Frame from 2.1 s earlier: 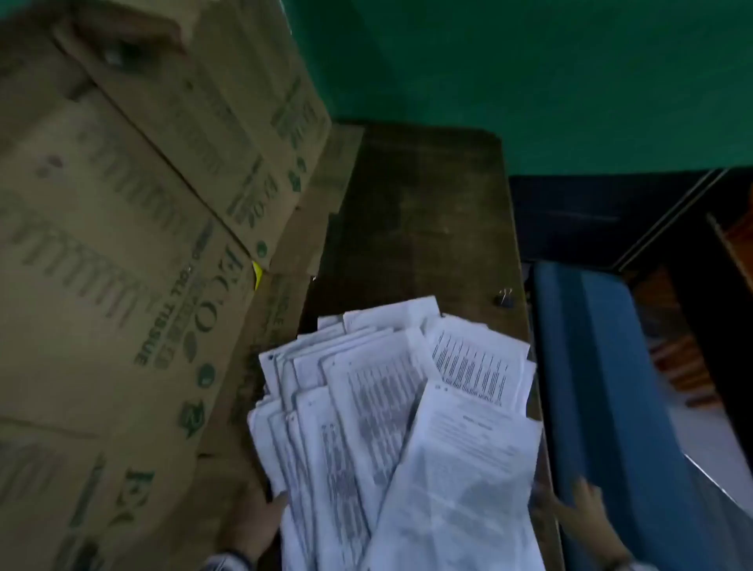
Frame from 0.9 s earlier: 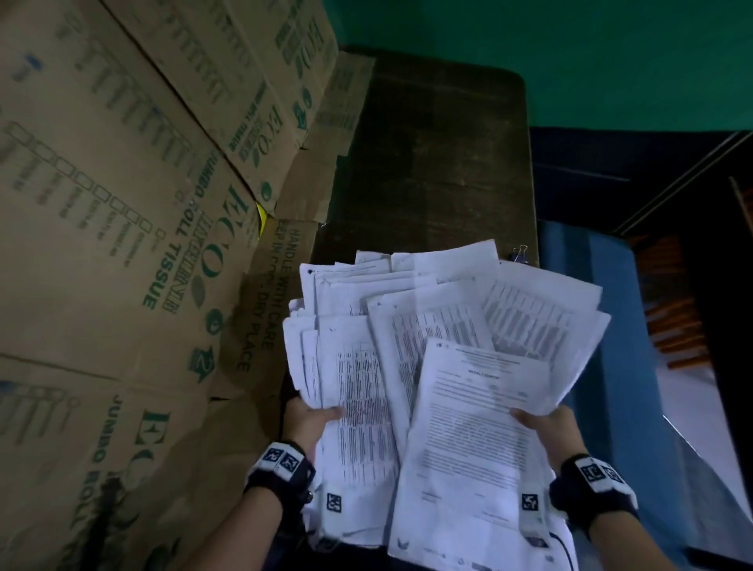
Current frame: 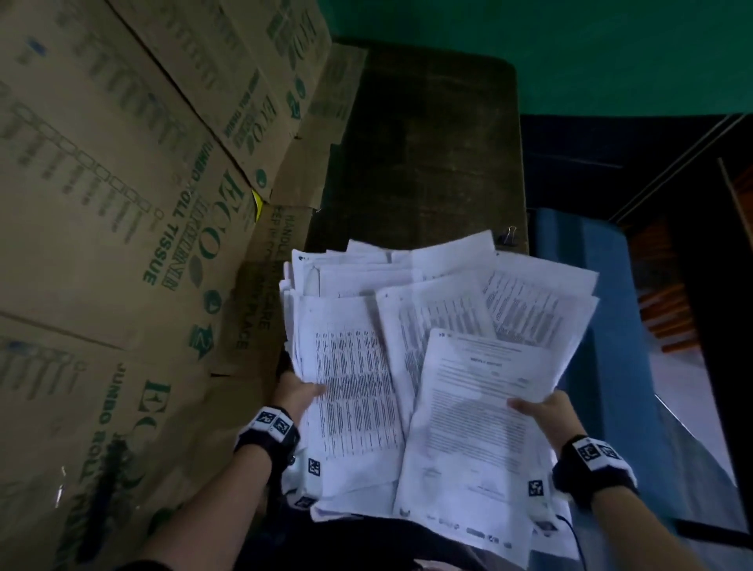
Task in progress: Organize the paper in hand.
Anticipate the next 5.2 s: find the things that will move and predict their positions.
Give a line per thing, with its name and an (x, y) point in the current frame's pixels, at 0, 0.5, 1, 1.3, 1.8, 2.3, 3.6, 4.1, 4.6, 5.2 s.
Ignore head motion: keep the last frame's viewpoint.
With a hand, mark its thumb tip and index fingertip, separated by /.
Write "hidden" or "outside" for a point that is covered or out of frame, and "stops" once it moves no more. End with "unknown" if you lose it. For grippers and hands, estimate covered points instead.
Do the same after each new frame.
stack of printed white papers: (424, 383) (456, 372) (448, 330) (391, 363) (397, 354) (406, 367) (460, 254) (441, 257) (445, 264) (438, 277)
left hand: (332, 385)/(301, 377) (327, 374)/(294, 359) (339, 340)/(320, 344) (330, 333)/(320, 339) (354, 365)/(346, 354) (366, 388)/(366, 375) (387, 339)/(353, 306) (360, 306)/(338, 276) (383, 306)/(376, 274) (389, 301)/(375, 271)
right hand: (509, 405)/(515, 396) (564, 385)/(576, 371) (500, 343)/(512, 325) (440, 357)/(451, 340) (438, 367)/(465, 359) (444, 375)/(456, 373) (511, 331)/(520, 314) (506, 321)/(517, 300) (483, 315)/(501, 282) (490, 310)/(500, 279)

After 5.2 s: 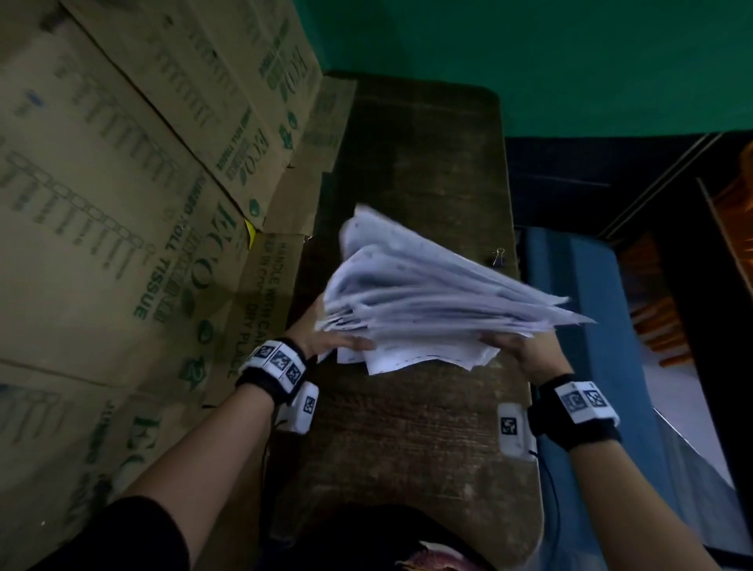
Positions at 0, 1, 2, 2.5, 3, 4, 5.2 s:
stack of printed white papers: (424, 306) (437, 282) (424, 279) (421, 301) (419, 320) (410, 391) (403, 410)
left hand: (375, 333)/(363, 300) (388, 291)/(377, 270) (361, 292)/(351, 269) unknown
right hand: (477, 338)/(484, 307) (477, 313)/(493, 277) (472, 301)/(482, 280) unknown

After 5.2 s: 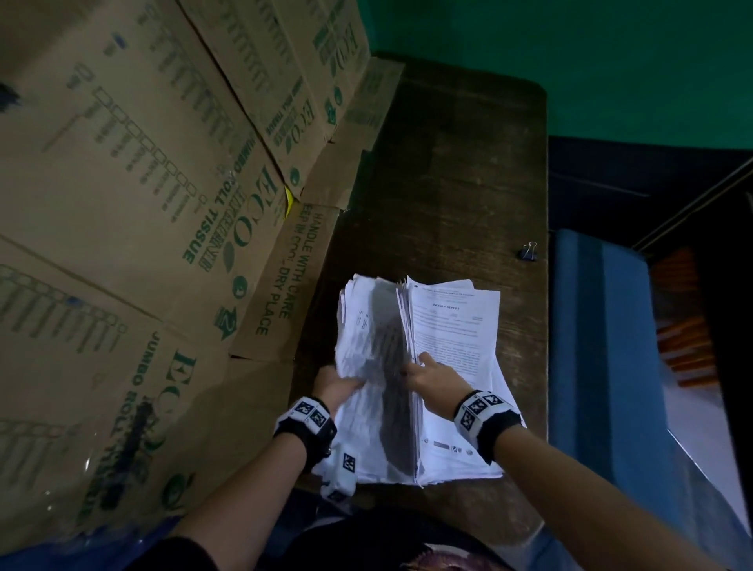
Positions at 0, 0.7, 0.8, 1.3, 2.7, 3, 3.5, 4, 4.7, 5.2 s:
stack of printed white papers: (421, 383) (368, 254) (391, 250) (488, 253) (504, 275) (468, 349) (444, 364) (456, 368) (457, 373) (456, 378)
left hand: (369, 380)/(349, 374) (306, 279)/(297, 274) (327, 281)/(324, 271) (419, 293)/(400, 269) (429, 278)/(440, 257) (414, 332)/(416, 314) (400, 336)/(398, 316) (408, 351)/(402, 341) (412, 354)/(387, 317) (409, 375)/(388, 340)
right hand: (431, 379)/(413, 383) (430, 326)/(453, 288) (439, 311)/(466, 262) (531, 297)/(536, 286) (543, 295)/(554, 287) (510, 340)/(523, 329) (450, 346)/(400, 328) (459, 356)/(445, 357) (451, 355)/(417, 344) (520, 391)/(541, 371)

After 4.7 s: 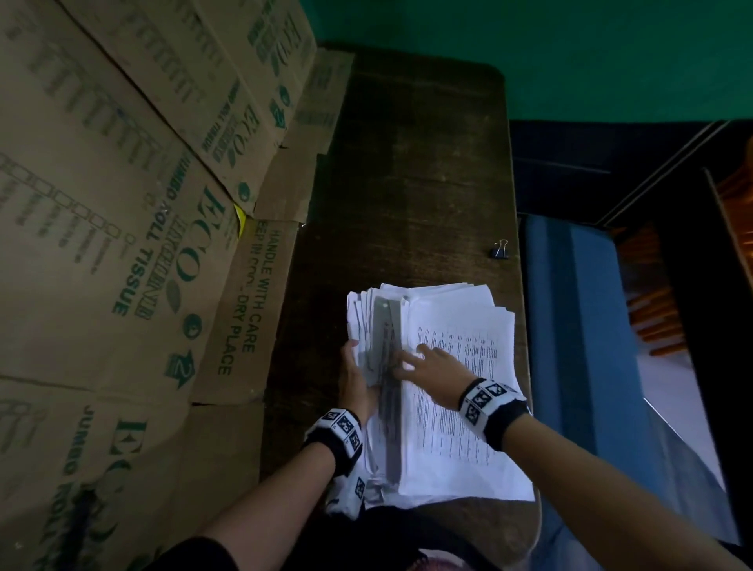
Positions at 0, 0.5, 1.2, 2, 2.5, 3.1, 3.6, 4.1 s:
stack of printed white papers: (438, 394) (437, 397) (428, 397) (428, 419) (445, 329) (436, 313) (423, 300) (426, 310)
left hand: (389, 378)/(358, 341) (388, 403)/(362, 367) (381, 410)/(348, 391) (400, 450)/(375, 425) (383, 370)/(370, 361) (383, 326)/(362, 281) (383, 314)/(372, 277) (376, 321)/(363, 283)
right hand: (430, 375)/(394, 367) (504, 402)/(523, 377) (464, 398)/(472, 380) (456, 434)/(460, 412) (477, 379)/(491, 349) (488, 331)/(514, 286) (463, 325)/(480, 283) (479, 287)/(535, 201)

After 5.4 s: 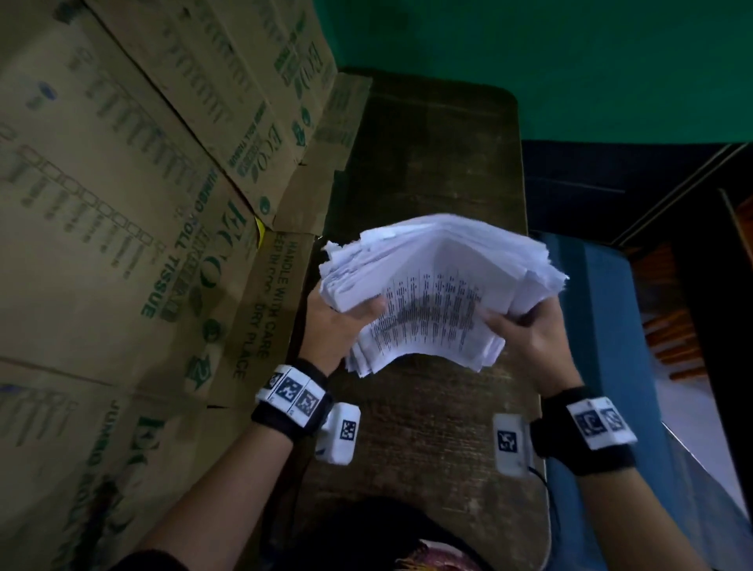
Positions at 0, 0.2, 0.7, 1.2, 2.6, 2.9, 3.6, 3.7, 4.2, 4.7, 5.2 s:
stack of printed white papers: (433, 294) (436, 315) (439, 336) (440, 342) (424, 347) (421, 355) (448, 330) (444, 331) (448, 343) (448, 325) (435, 321)
left hand: (385, 300)/(366, 269) (385, 316)/(367, 273) (396, 327)/(370, 294) (402, 324)/(408, 298) (339, 328)/(335, 320) (341, 346)/(338, 332) (404, 307)/(407, 294) (392, 309)/(397, 297) (383, 331)/(372, 301) (389, 305)/(381, 286) (387, 319)/(375, 289)
right hand: (481, 314)/(499, 281) (485, 337)/(507, 281) (468, 360)/(489, 342) (454, 315)/(458, 314) (512, 346)/(503, 338) (506, 357)/(500, 343) (496, 317)/(485, 298) (524, 327)/(522, 313) (522, 356)/(544, 305) (504, 329)/(510, 316) (476, 339)/(478, 331)

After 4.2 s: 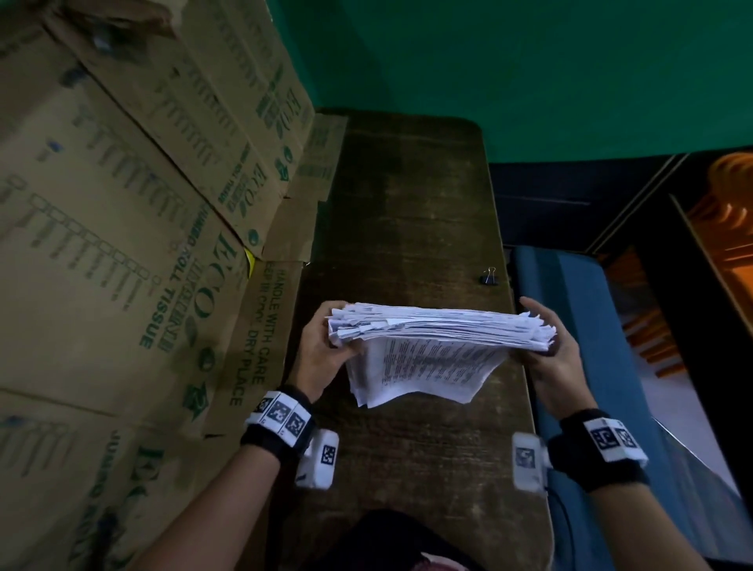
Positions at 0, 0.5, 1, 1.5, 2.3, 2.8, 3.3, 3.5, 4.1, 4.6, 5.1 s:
stack of printed white papers: (433, 347) (431, 331) (420, 329) (418, 386) (407, 407) (409, 413) (384, 386) (296, 294) (419, 384) (424, 417) (425, 419)
left hand: (371, 341)/(359, 314) (375, 317)/(367, 300) (375, 331)/(362, 304) (354, 384)/(357, 367) (351, 399)/(363, 391) (370, 405)/(363, 382) (316, 367)/(305, 342) (267, 318)/(248, 293) (387, 391)/(375, 362) (372, 394)/(374, 398) (371, 391)/(377, 397)
right hand: (502, 354)/(515, 304) (483, 330)/(486, 318) (460, 344)/(461, 337) (450, 374)/(454, 361) (395, 385)/(348, 374) (402, 381)/(384, 379) (414, 383)/(401, 387) (393, 395)/(367, 388) (455, 353)/(473, 315) (468, 391)/(473, 376) (461, 393)/(462, 382)

